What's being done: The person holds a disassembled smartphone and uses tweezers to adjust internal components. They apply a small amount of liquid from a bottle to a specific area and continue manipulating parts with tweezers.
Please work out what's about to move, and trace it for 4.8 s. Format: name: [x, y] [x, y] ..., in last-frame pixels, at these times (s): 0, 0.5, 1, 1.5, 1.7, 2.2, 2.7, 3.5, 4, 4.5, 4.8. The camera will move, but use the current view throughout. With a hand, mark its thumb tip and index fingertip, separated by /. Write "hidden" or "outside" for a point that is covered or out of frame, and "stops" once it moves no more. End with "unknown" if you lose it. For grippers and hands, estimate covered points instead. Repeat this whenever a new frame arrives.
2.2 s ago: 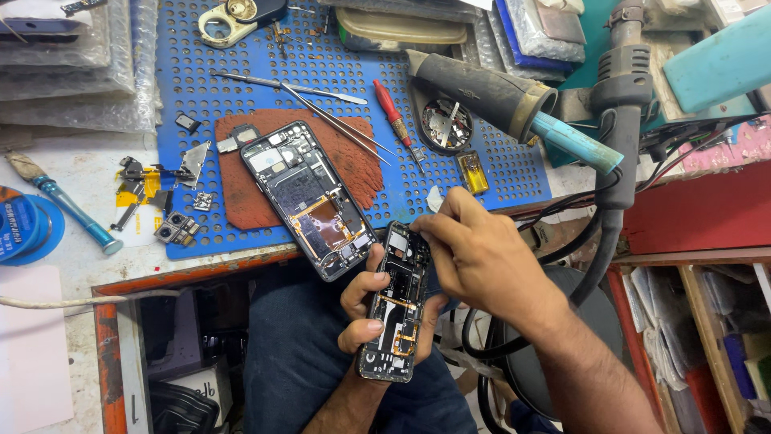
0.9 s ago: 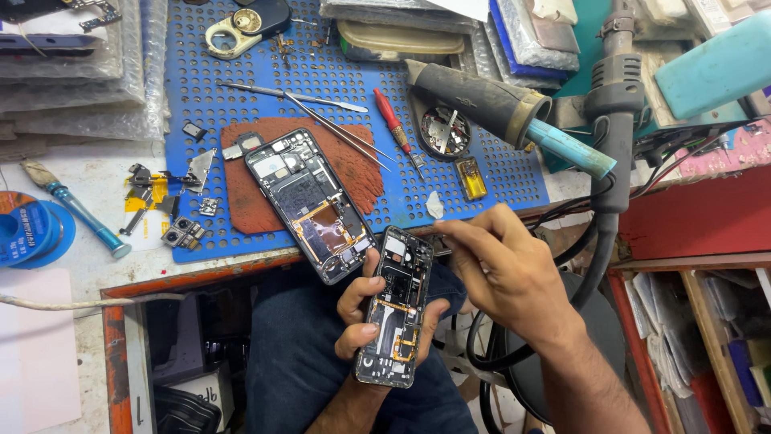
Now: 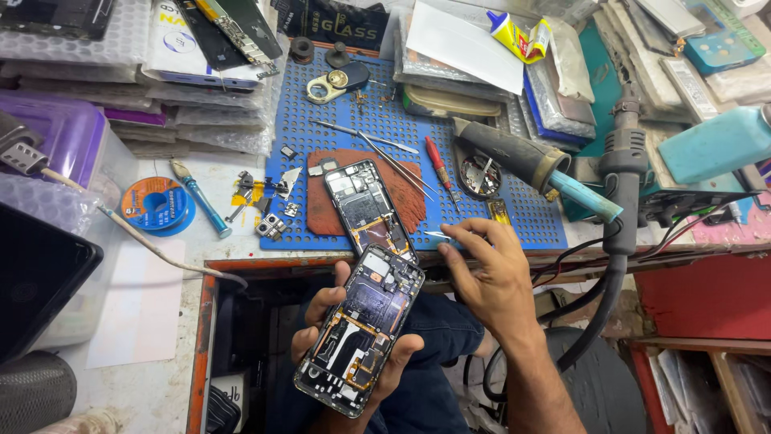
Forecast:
disassembled smartphone frame with orange flex cables: [360, 330] [358, 326] [346, 312] [332, 306] [329, 304] [331, 303] [323, 305] [317, 306] [313, 314] [327, 334] [330, 339]
metal tweezers: [396, 164] [396, 164] [396, 164] [396, 164] [396, 164] [396, 164] [396, 164] [396, 164] [396, 145] [488, 304] [472, 344]
left hand: [418, 356]/[326, 295] [396, 366]/[306, 294] [356, 358]/[292, 273] [329, 353]/[286, 265] [329, 352]/[285, 263] [331, 350]/[289, 262] [337, 347]/[277, 267] [328, 336]/[275, 266] [331, 343]/[265, 275] [368, 361]/[277, 295] [380, 369]/[286, 296]
right hand: [444, 247]/[447, 227] [453, 285]/[449, 262] [442, 297]/[432, 274] [437, 303]/[434, 280] [435, 303]/[434, 279] [443, 299]/[443, 273] [436, 305]/[435, 279] [488, 198]/[492, 174] [419, 176]/[416, 154] [457, 310]/[483, 286] [435, 330]/[463, 321]

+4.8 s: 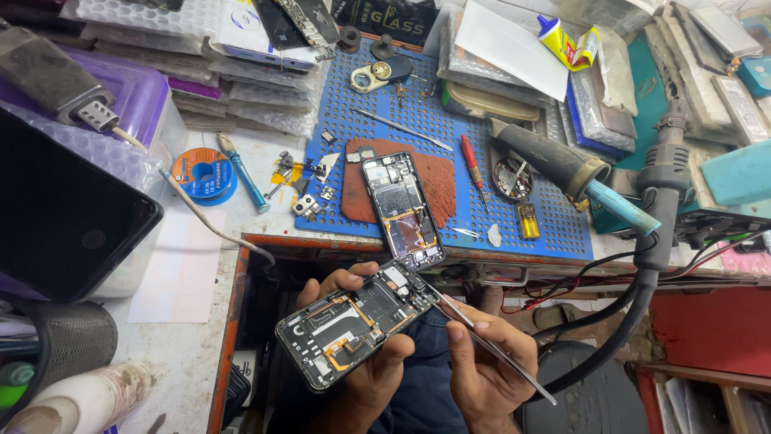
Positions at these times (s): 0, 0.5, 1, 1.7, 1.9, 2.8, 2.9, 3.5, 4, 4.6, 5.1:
disassembled smartphone frame with orange flex cables: [355, 324] [356, 330] [359, 331] [360, 334] [360, 334] [362, 343] [364, 345] [372, 348] [380, 350] [385, 352] [388, 352]
metal tweezers: [492, 345] [482, 345] [477, 346] [472, 350] [472, 351] [477, 354] [478, 354] [484, 347] [487, 342] [496, 338] [501, 333]
left hand: [403, 358]/[314, 278] [406, 364]/[319, 284] [411, 368]/[323, 287] [412, 373]/[327, 291] [410, 372]/[328, 292] [388, 392]/[340, 298] [402, 394]/[325, 310] [413, 393]/[388, 311] [454, 386]/[424, 307] [438, 400]/[429, 316] [448, 399]/[404, 315]
right hand: [455, 327]/[485, 322] [441, 323]/[469, 316] [438, 325]/[464, 316] [434, 326]/[464, 324] [432, 328]/[464, 325] [438, 333]/[473, 328] [439, 332]/[474, 327] [451, 327]/[482, 324] [459, 323]/[488, 319] [463, 322]/[491, 320] [468, 322]/[493, 316]

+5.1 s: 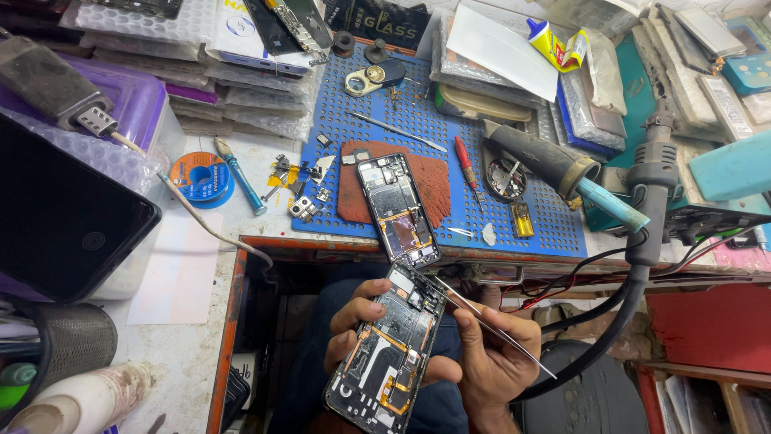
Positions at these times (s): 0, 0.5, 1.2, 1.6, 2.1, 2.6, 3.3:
disassembled smartphone frame with orange flex cables: [385, 350] [397, 345] [416, 350] stops
metal tweezers: [498, 330] [544, 343] [485, 341] [486, 332] [479, 342] [477, 346] [480, 349]
left hand: [446, 396]/[402, 313] [457, 361]/[361, 342] [466, 362]/[404, 342] [468, 364]/[401, 358] [468, 362]/[413, 362] [456, 379]/[418, 325] [468, 374]/[400, 367]
right hand: [465, 320]/[490, 314] [531, 326]/[510, 313] [444, 295]/[448, 273] [448, 287]/[453, 274] [443, 298]/[450, 280] [443, 301]/[450, 283] [444, 302]/[451, 287]

